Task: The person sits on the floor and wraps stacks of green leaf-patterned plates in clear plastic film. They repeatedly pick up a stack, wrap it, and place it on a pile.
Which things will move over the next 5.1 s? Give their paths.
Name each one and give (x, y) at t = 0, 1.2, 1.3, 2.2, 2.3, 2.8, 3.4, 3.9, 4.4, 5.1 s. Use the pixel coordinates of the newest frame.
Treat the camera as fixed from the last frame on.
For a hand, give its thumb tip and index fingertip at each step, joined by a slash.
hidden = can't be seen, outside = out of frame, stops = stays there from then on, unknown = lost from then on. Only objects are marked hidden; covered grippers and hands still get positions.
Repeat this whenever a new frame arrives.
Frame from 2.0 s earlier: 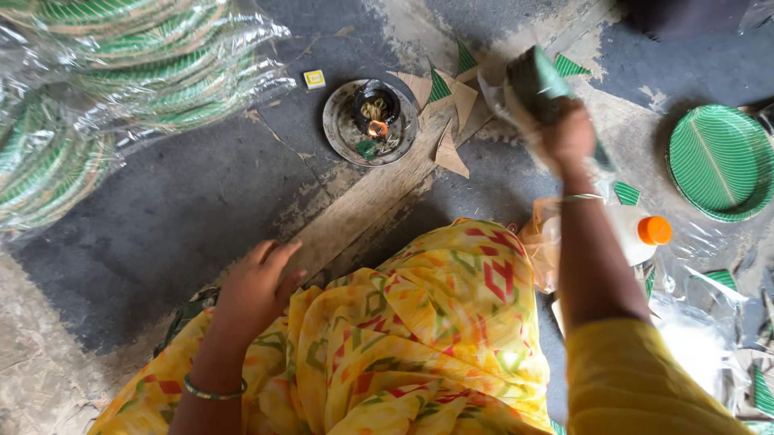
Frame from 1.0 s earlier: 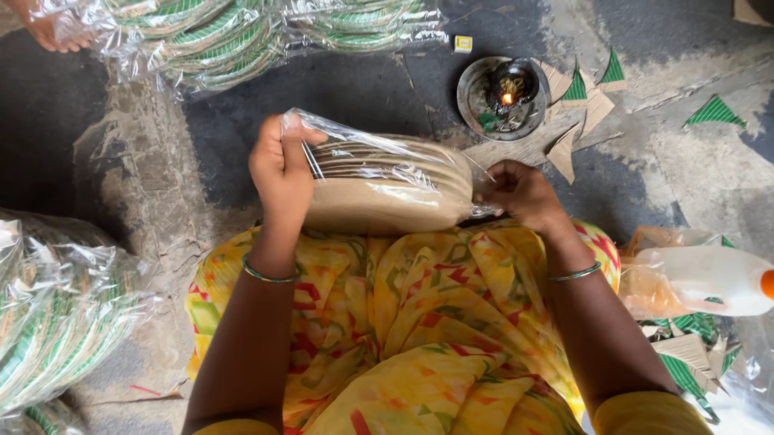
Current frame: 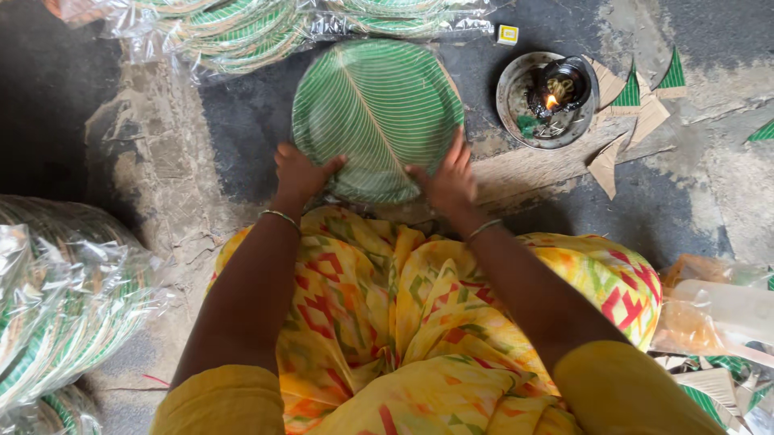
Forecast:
plastic-wrapped stack of green leaf-patterned plates: (377, 121) (450, 231) (508, 252) (404, 181) (417, 169) (439, 164) (445, 158) (424, 171) (435, 200) (453, 170)
left hand: (345, 149)/(285, 141) (285, 219)/(276, 228) (310, 180)/(292, 174) (337, 103)/(340, 90) (360, 97)/(362, 89) (429, 63)/(424, 65) (443, 52)/(433, 57) (436, 70)/(442, 73) (443, 110)/(442, 115) (426, 176)/(402, 150)
right hand: (410, 165)/(468, 128) (623, 220)/(611, 215) (658, 181)/(642, 173) (514, 133)/(507, 142) (517, 129)/(516, 130) (556, 124)/(566, 117) (573, 106)/(592, 113) (533, 139)/(508, 128) (466, 141)/(462, 131) (558, 128)/(555, 128)

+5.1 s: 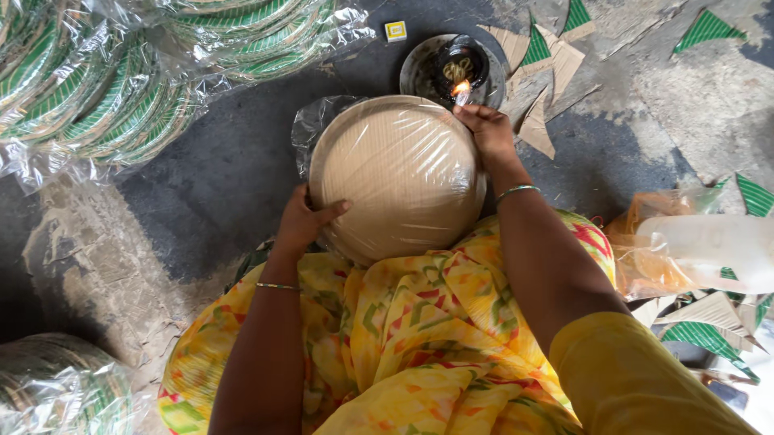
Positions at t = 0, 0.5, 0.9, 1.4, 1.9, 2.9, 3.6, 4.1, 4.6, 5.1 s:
plastic-wrapped stack of green leaf-patterned plates: (397, 179) (389, 173) (356, 189) (320, 193) (279, 37) outside stops
plastic-wrapped stack of green leaf-patterned plates: hidden hidden hidden hidden hidden (630, 8) (680, 81) (636, 80) (654, 78) (425, 235)
left hand: (348, 203)/(324, 184) (339, 190)/(309, 181) (293, 190)/(269, 160) (319, 235)/(266, 197) (319, 214)/(324, 190) (319, 220)/(316, 184) (374, 291)/(391, 261) (330, 300)/(365, 288) (299, 242)/(322, 221) (328, 251)/(290, 176)
right hand: (460, 110)/(459, 112) (450, 103)/(449, 107) (435, 146)/(438, 128) (447, 113)/(424, 112) (348, 70)/(357, 53) (472, 126)/(505, 65) (595, 122)/(598, 109) (550, 150)/(563, 96) (709, 97)/(686, 103) (744, 120)/(713, 86)

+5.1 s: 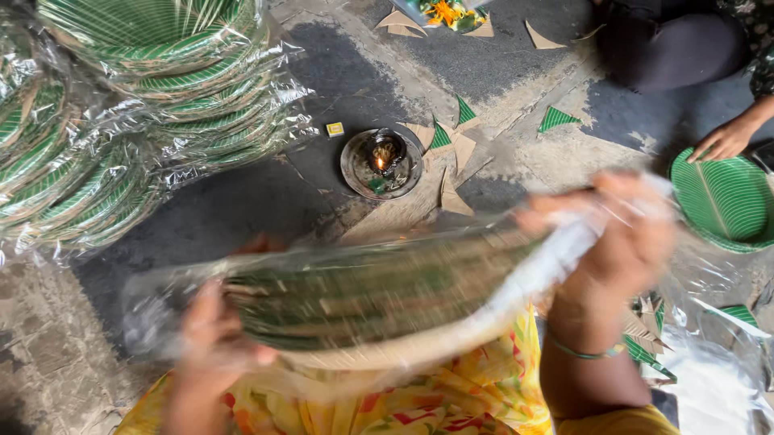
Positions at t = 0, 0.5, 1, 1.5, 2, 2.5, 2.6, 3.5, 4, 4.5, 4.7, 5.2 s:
plastic-wrapped stack of green leaf-patterned plates: (381, 296) (261, 237) (278, 241) (273, 229) (287, 315) (288, 259) (347, 339) (346, 247) (315, 254) (311, 288) (319, 297) (364, 243)
left hand: (284, 323)/(246, 252) (152, 262)/(147, 270) (239, 271)/(180, 289) (237, 294)/(241, 291) (172, 374)/(166, 377) (130, 300)/(126, 299) (143, 285)/(146, 277) (283, 180)/(276, 189) (252, 174)/(244, 176) (244, 245)/(245, 238) (248, 246)/(249, 241) (273, 265)/(284, 269)
right hand: (596, 194)/(572, 171) (368, 189)/(355, 179) (333, 242)/(366, 197) (352, 241)/(356, 256) (430, 257)/(419, 243) (395, 182)/(389, 184) (388, 178)/(384, 186) (400, 186)/(399, 176) (380, 203)/(380, 181) (302, 247)/(284, 233) (273, 252)/(270, 247) (401, 172)/(400, 175)

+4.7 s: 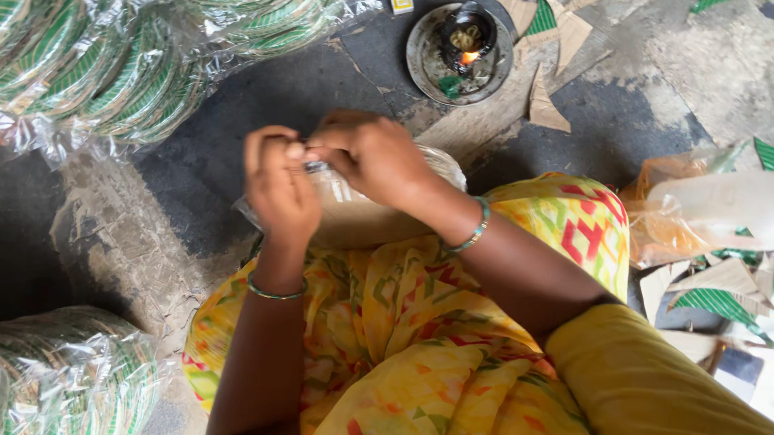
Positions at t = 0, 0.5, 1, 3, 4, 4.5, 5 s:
plastic-wrapped stack of green leaf-patterned plates: (369, 205) (422, 154) (410, 155) hidden outside stops
left hand: (290, 145)/(293, 140) (326, 171)/(339, 177) (356, 174)/(329, 158) (343, 207)/(334, 173) (353, 222)/(325, 173) stops
right hand: (317, 153)/(313, 148) (471, 67)/(469, 70) (474, 77)/(474, 81) unknown

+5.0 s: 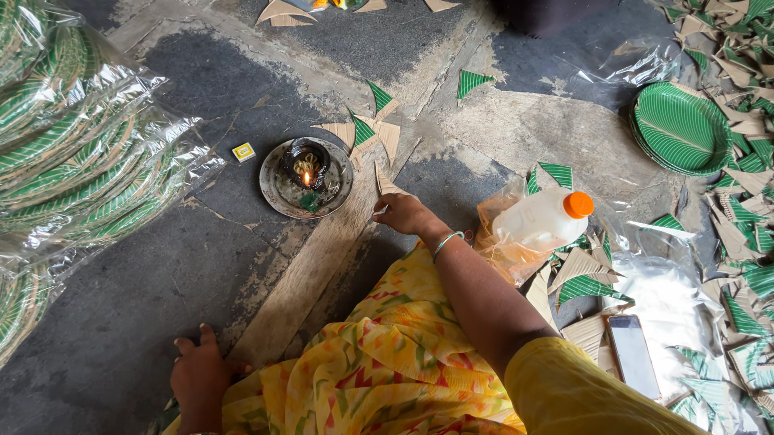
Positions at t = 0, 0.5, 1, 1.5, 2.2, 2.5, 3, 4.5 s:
plastic-wrapped stack of green leaf-patterned plates: hidden (500, 40) (477, 135) (434, 131) (234, 388) (227, 404) (100, 368) (162, 334)
left hand: (253, 368)/(200, 326) (252, 371)/(200, 326) (251, 379)/(200, 334) (247, 330)/(210, 302) (184, 427)/(130, 416) (113, 431)/(123, 421) outside (153, 397)/(167, 399)
right hand: (375, 218)/(379, 211) (407, 177)/(418, 158) (410, 174)/(430, 146) (488, 150)/(490, 133) (311, 296)/(297, 288) (311, 308)/(304, 286) (270, 230)/(265, 227) (274, 293)/(283, 305)

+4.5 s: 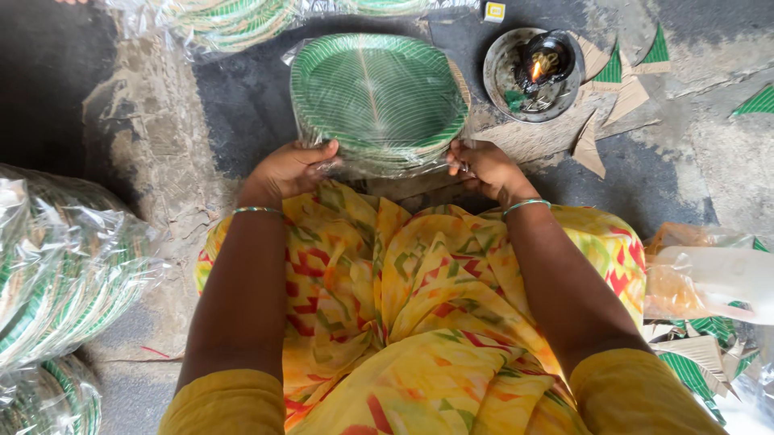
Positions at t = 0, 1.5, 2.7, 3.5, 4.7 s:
plastic-wrapped stack of green leaf-patterned plates: (380, 103) (413, 88) (468, 145) (489, 158) (462, 142)
left hand: (333, 145)/(334, 156) (300, 39)/(302, 45) (423, 23)/(414, 32) (375, 52)/(386, 75) (388, 124)/(364, 74)
right hand: (455, 147)/(452, 162) (508, 118)/(501, 114) (531, 127)/(541, 104) (528, 103)/(528, 103) (539, 139)/(546, 120)

